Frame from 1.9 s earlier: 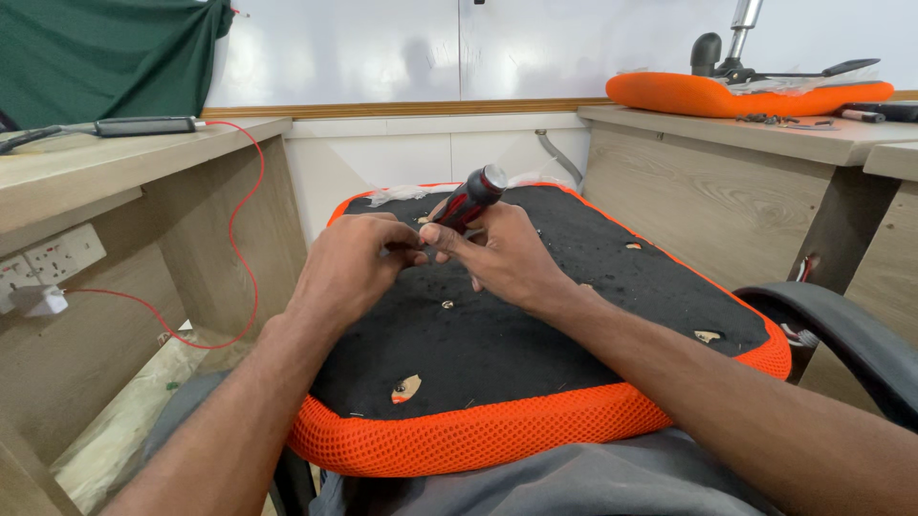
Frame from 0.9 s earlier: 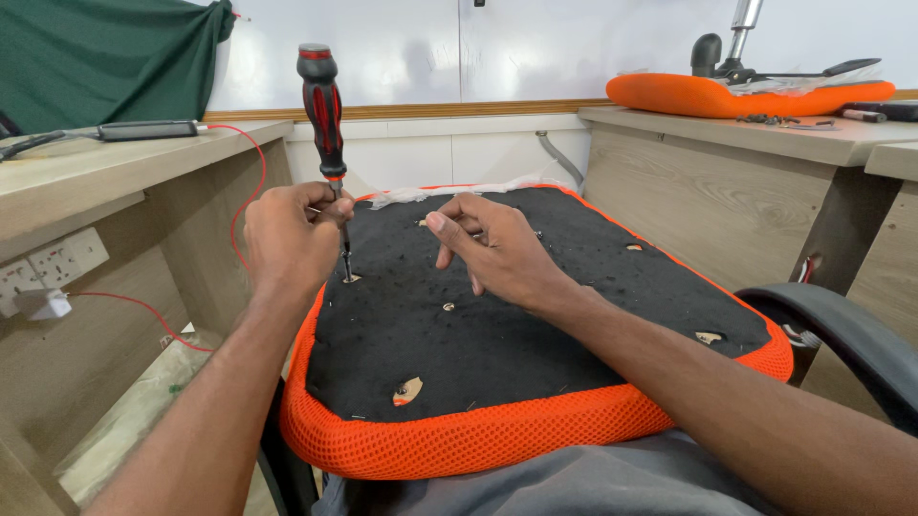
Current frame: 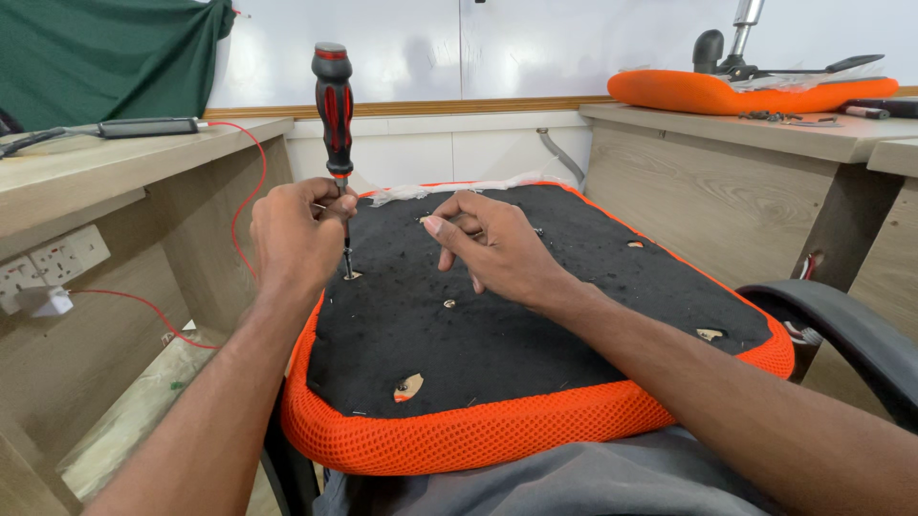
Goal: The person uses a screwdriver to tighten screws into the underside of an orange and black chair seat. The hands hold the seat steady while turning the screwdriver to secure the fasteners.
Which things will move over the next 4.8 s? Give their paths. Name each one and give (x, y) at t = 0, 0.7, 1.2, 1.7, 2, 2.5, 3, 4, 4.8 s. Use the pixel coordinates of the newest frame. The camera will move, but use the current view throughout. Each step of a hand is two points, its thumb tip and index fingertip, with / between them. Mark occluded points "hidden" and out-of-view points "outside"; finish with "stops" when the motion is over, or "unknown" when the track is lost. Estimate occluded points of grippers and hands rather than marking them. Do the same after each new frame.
red and black screwdriver: (337, 140) (337, 139) (334, 139) (340, 141) (337, 139) (332, 139) (332, 139) (389, 146) (400, 149)
left hand: (347, 200)/(345, 201) (344, 199)/(345, 204) (344, 197)/(344, 203) (347, 199)/(347, 203) (347, 197)/(344, 201) (354, 204)/(339, 201) (344, 204)/(350, 193) (347, 219)/(366, 203) (364, 210)/(361, 210)
right hand: (434, 223)/(433, 233) (432, 226)/(435, 235) (432, 227)/(434, 237) (431, 228)/(434, 238) (430, 231)/(433, 238) (433, 244)/(432, 239) (433, 247)/(430, 244) (369, 166)/(365, 155) (372, 171)/(387, 176)

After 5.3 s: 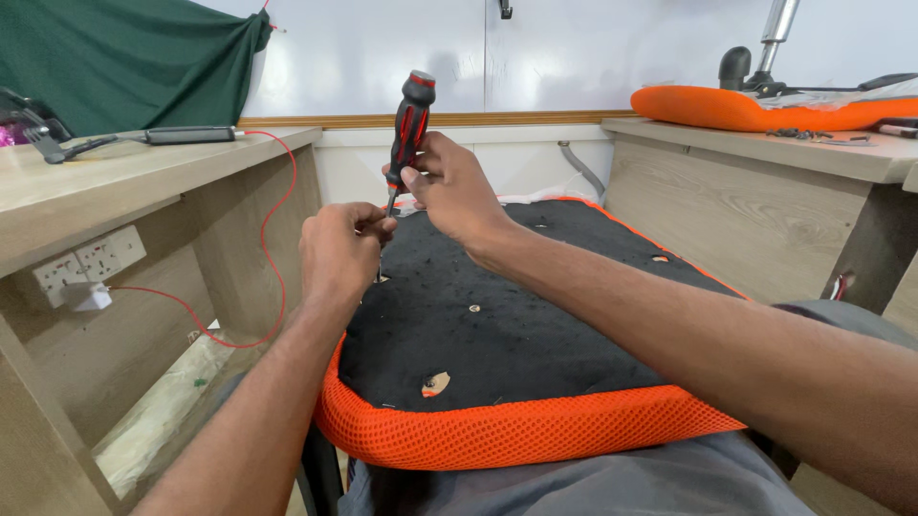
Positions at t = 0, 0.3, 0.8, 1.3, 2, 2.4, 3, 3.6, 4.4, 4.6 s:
red and black screwdriver: (406, 148) (407, 148) (413, 152) (406, 150) (394, 146) (384, 147) (390, 151) (407, 151) stops
left hand: (386, 221)/(384, 219) (377, 223)/(389, 224) (380, 226)/(393, 225) (395, 228)/(380, 223) (393, 224)/(368, 227) (372, 225)/(374, 221) (387, 221)/(376, 218) (393, 222)/(378, 219) (387, 231)/(383, 224) (370, 240)/(389, 227)
right hand: (405, 171)/(398, 153) (395, 173)/(397, 164) (390, 170)/(407, 164) (374, 173)/(387, 173) (381, 174)/(388, 162) (389, 177)/(380, 155) (379, 182)/(383, 173) (390, 184)/(397, 181) (389, 183)/(383, 159) (391, 188)/(376, 156)

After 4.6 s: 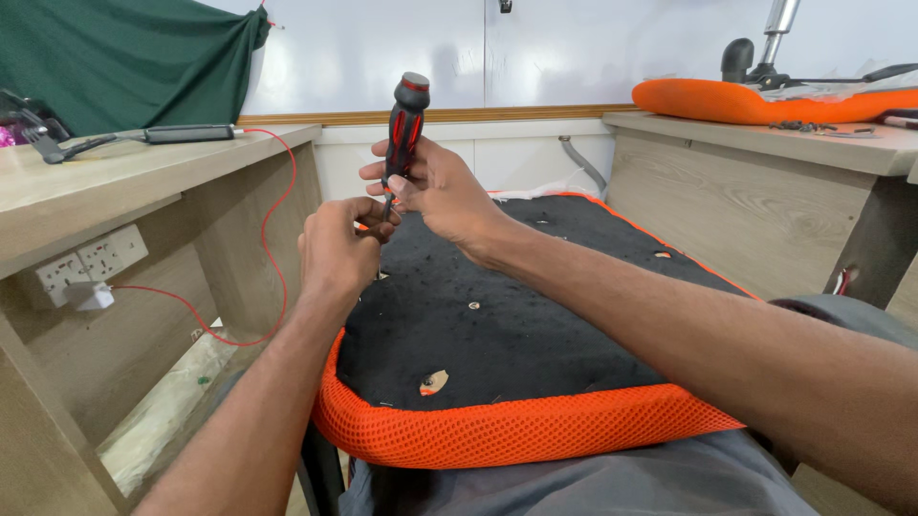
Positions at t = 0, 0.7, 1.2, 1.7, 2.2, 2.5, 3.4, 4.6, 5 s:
red and black screwdriver: (402, 148) (407, 150) (405, 151) (393, 148) (414, 155) (425, 156) (410, 150) (418, 156) (401, 149)
left hand: (371, 237)/(390, 224) (392, 225)/(387, 219) (401, 222)/(383, 219) (379, 228)/(384, 220) (382, 228)/(395, 224) (400, 224)/(388, 216) (409, 218)/(379, 220) (403, 217)/(387, 214) (385, 214)/(389, 216)
right hand: (391, 185)/(377, 153) (401, 183)/(392, 158) (388, 180)/(393, 171) (386, 180)/(387, 169) (399, 180)/(388, 155) (395, 181)/(407, 181) (388, 179)/(408, 168) (391, 188)/(410, 177) (395, 182)/(400, 169)

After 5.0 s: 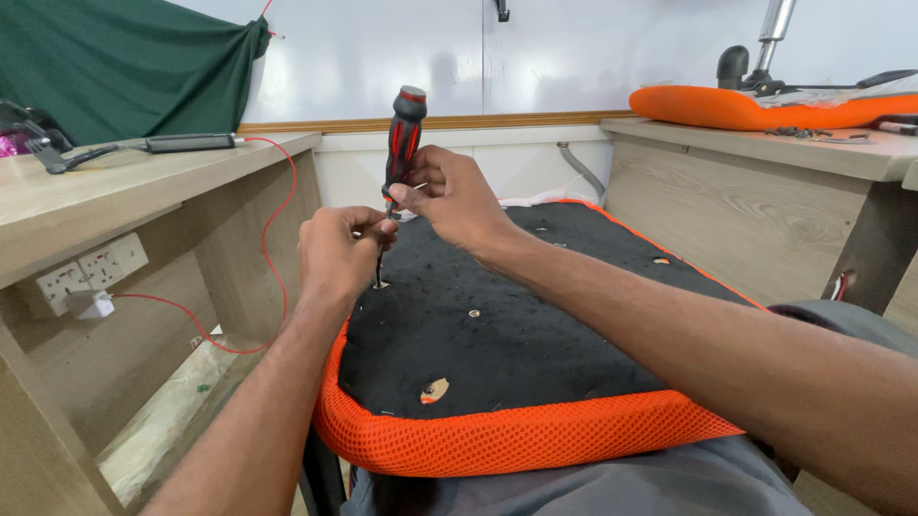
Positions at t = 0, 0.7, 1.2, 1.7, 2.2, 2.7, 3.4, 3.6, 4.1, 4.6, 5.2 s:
left hand: (385, 222)/(389, 224) (379, 218)/(386, 227) (386, 226)/(380, 224) (394, 235)/(379, 234) (369, 239)/(385, 228) (394, 232)/(378, 232) (395, 226)/(381, 225) (396, 227)/(380, 228) (375, 226)/(390, 227) (396, 225)/(381, 221) (404, 226)/(378, 221)
right hand: (395, 190)/(399, 177) (391, 173)/(381, 161) (381, 183)/(378, 158) (376, 186)/(409, 186) (385, 180)/(381, 161) (368, 187)/(399, 189) (379, 185)/(392, 180) (378, 186)/(397, 184) (399, 184)/(388, 176) (382, 191)/(394, 179) (377, 189)/(395, 177)

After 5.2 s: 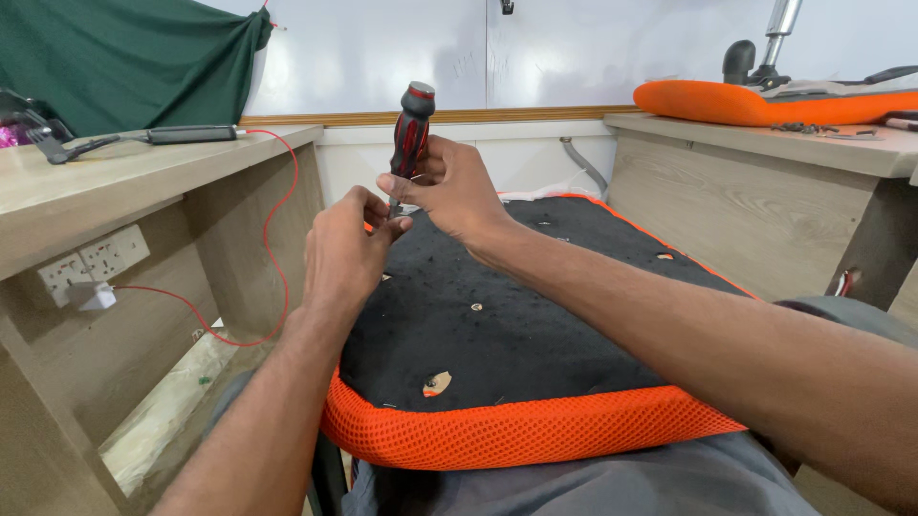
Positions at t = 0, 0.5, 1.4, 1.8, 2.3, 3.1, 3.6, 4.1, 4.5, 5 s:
red and black screwdriver: (406, 153) (406, 152) (408, 154) (412, 155) (418, 158) (402, 152) (412, 154) (426, 162) stops
left hand: (406, 220)/(379, 215) (384, 225)/(396, 219) (402, 216)/(389, 216) (397, 216)/(388, 213) (392, 216)/(395, 213) (382, 223)/(394, 219) (395, 223)/(389, 223) (402, 218)/(390, 225) (393, 214)/(398, 227) (401, 216)/(393, 224)
right hand: (379, 182)/(397, 170) (398, 189)/(386, 157) (397, 182)/(405, 165) (399, 186)/(395, 159) (390, 185)/(403, 175) (396, 187)/(391, 160) (395, 186)/(393, 161) (397, 192)/(420, 188) (403, 183)/(398, 164) (404, 183)/(399, 168)

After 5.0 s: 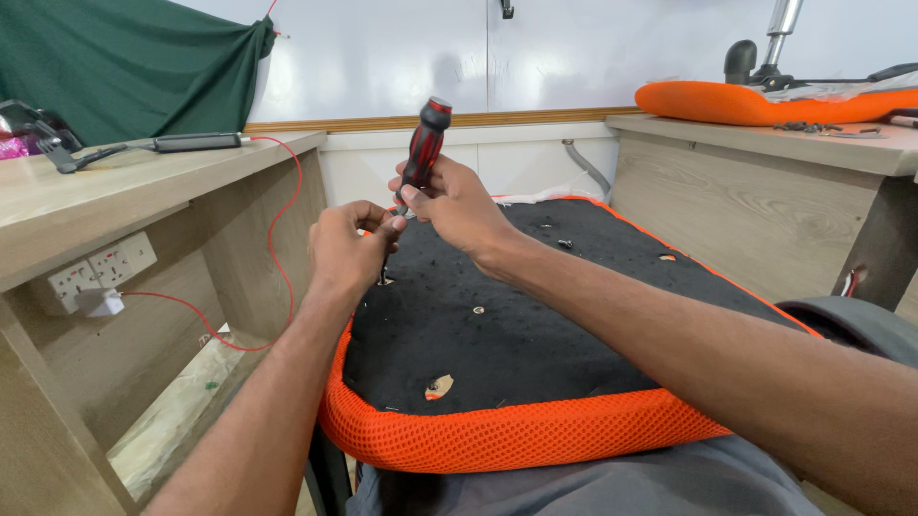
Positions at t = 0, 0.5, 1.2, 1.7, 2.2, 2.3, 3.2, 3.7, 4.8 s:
left hand: (401, 220)/(394, 228) (400, 217)/(389, 226) (396, 226)/(392, 228) (395, 226)/(398, 230) (407, 236)/(391, 234) (398, 231)/(391, 226) (404, 232)/(389, 228) (412, 236)/(392, 235) (387, 233)/(394, 227)
right hand: (404, 187)/(399, 173) (400, 183)/(417, 183) (404, 182)/(403, 164) (403, 182)/(411, 174) (395, 180)/(412, 191) (401, 181)/(406, 173) (398, 183)/(397, 163) (394, 188)/(412, 185) (400, 188)/(397, 172)

